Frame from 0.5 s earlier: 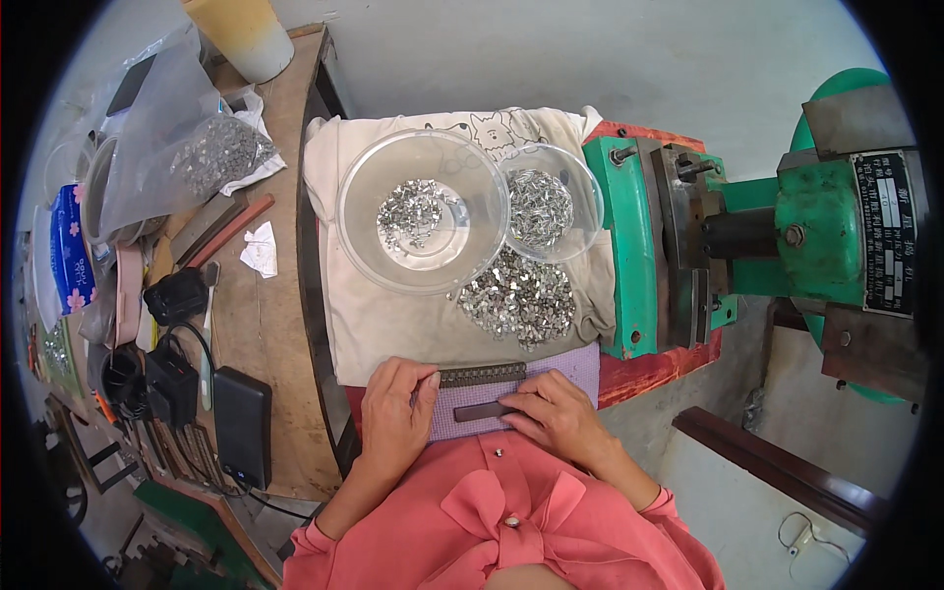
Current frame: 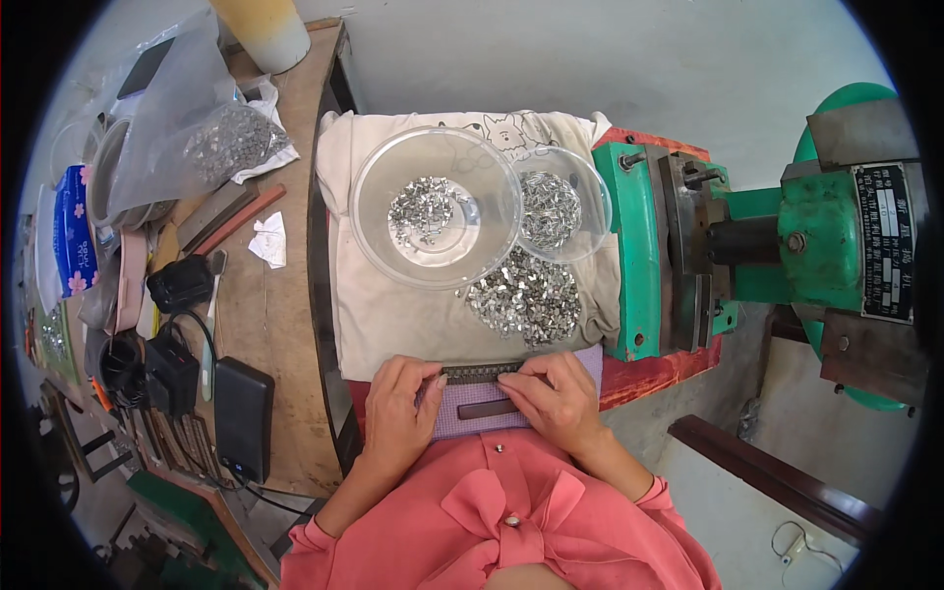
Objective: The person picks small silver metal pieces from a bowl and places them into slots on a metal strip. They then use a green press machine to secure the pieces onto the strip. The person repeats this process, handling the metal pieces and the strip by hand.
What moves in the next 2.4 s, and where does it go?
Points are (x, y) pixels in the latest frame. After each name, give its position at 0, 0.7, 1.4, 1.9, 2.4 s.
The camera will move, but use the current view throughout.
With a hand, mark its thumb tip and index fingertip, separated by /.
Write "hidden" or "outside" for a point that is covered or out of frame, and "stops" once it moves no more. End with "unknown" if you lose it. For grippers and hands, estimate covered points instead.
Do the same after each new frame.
left hand: (437, 380)/(433, 367) (457, 397)/(434, 349) (475, 387)/(452, 324) stops
right hand: (508, 387)/(508, 377) (509, 386)/(512, 378) (521, 403)/(526, 396) stops

